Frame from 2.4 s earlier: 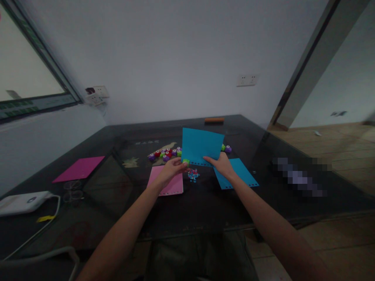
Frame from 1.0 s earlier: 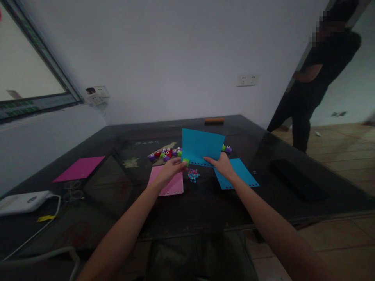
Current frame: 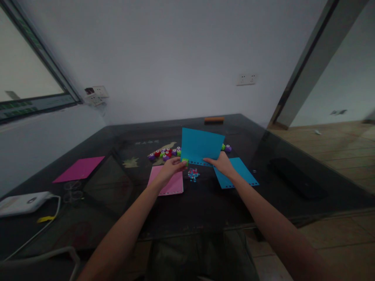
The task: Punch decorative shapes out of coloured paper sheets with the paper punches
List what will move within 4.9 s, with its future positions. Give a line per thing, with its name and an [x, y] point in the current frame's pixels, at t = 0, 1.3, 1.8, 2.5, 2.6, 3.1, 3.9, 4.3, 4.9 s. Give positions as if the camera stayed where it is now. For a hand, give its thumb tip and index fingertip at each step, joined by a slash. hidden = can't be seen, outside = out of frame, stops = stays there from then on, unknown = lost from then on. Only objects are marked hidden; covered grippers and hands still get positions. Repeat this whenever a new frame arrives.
left hand: [187, 163]/[188, 161] [186, 163]/[188, 160] [187, 163]/[188, 160] [187, 163]/[188, 160] [187, 163]/[188, 160] [187, 163]/[189, 161] [187, 163]/[189, 160] [188, 163]/[189, 160] [195, 167]/[195, 163]

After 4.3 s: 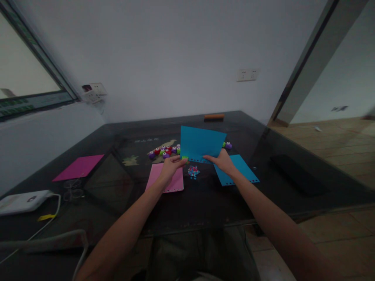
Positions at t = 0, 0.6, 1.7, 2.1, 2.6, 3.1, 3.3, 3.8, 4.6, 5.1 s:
blue paper sheet: [202, 144] [207, 146] [208, 146] [211, 145] [214, 139] [215, 136] [218, 134] [237, 124] [251, 133] [250, 133]
green paper punch: [185, 158] [191, 163] [190, 163] [190, 163] [190, 163] [188, 161] [187, 159] [190, 160] [211, 142] [213, 142]
left hand: [187, 160]/[189, 157] [195, 164]/[195, 161] [193, 165]/[194, 162] [192, 165]/[191, 158] [191, 169]/[195, 158] [190, 166]/[191, 159] [190, 164]/[189, 156] [192, 163]/[193, 156] [211, 146]/[211, 141] [214, 143]/[213, 142]
right hand: [204, 156]/[205, 151] [211, 156]/[210, 144] [213, 151]/[214, 142] [215, 149]/[216, 142] [218, 145]/[220, 139] [220, 144]/[221, 139] [223, 141]/[225, 136] [242, 132]/[243, 129] [257, 142]/[256, 140] [257, 142]/[255, 140]

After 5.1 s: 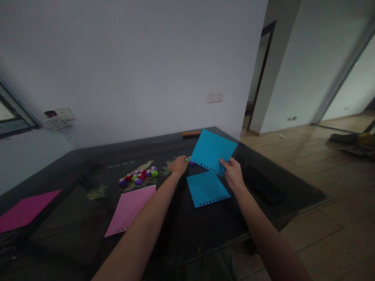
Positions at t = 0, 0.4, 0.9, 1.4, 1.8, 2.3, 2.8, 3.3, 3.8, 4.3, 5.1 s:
blue paper sheet: [213, 151] [212, 153] [198, 167] [197, 168] [204, 175] [206, 182] [206, 184] [207, 185] stops
left hand: [189, 161]/[188, 160] [189, 162]/[187, 156] [183, 172]/[185, 173] [185, 177]/[185, 178] [186, 177]/[185, 172] [188, 187]/[189, 179] [195, 196]/[194, 182] [196, 200]/[194, 185] [196, 200]/[195, 186] unknown
right hand: [220, 159]/[220, 156] [219, 160]/[220, 156] [208, 169]/[207, 165] [209, 167]/[208, 165] [214, 167]/[215, 164] [214, 173]/[214, 170] [214, 175]/[214, 172] [215, 175]/[215, 171] stops

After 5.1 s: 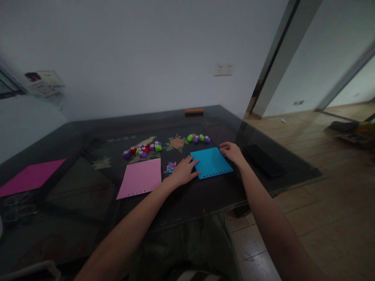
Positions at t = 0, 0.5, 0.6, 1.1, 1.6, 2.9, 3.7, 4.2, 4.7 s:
light pink paper sheet: [140, 177] [140, 177] [140, 177] [140, 177] [140, 177] [140, 176] [138, 167] [143, 160] [142, 154]
right hand: [221, 150]/[220, 147] [221, 150]/[219, 147] [221, 150]/[219, 147] [222, 147]/[220, 145] [179, 156]/[176, 155] [155, 163]/[156, 162] [155, 156]/[158, 158] [159, 145]/[160, 144] [156, 148]/[157, 149]

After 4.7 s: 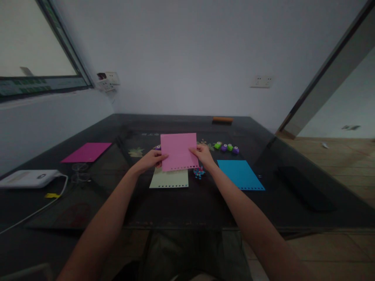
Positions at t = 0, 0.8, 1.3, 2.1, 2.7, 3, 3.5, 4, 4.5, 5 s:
light pink paper sheet: [179, 151] [166, 138] [148, 130] [152, 130] [153, 130] [157, 131] [194, 133] [193, 135] [197, 138] [197, 139]
red paper punch: hidden hidden hidden hidden hidden [184, 147] [209, 159] [207, 160] stops
left hand: [169, 156]/[164, 163] [166, 154]/[164, 157] [158, 146]/[157, 148] [161, 146]/[160, 149] [161, 147]/[161, 148] [165, 148]/[165, 150] [195, 152]/[195, 157] [194, 155]/[193, 161] [195, 157]/[194, 161] [196, 158]/[195, 158]
right hand: [189, 149]/[188, 150] [201, 139]/[191, 150] [183, 145]/[183, 150] [173, 147]/[175, 146] [174, 148]/[177, 146] [181, 151]/[183, 148] [204, 164]/[204, 156] [206, 161]/[205, 157] [206, 160]/[206, 157] [202, 162]/[203, 158]

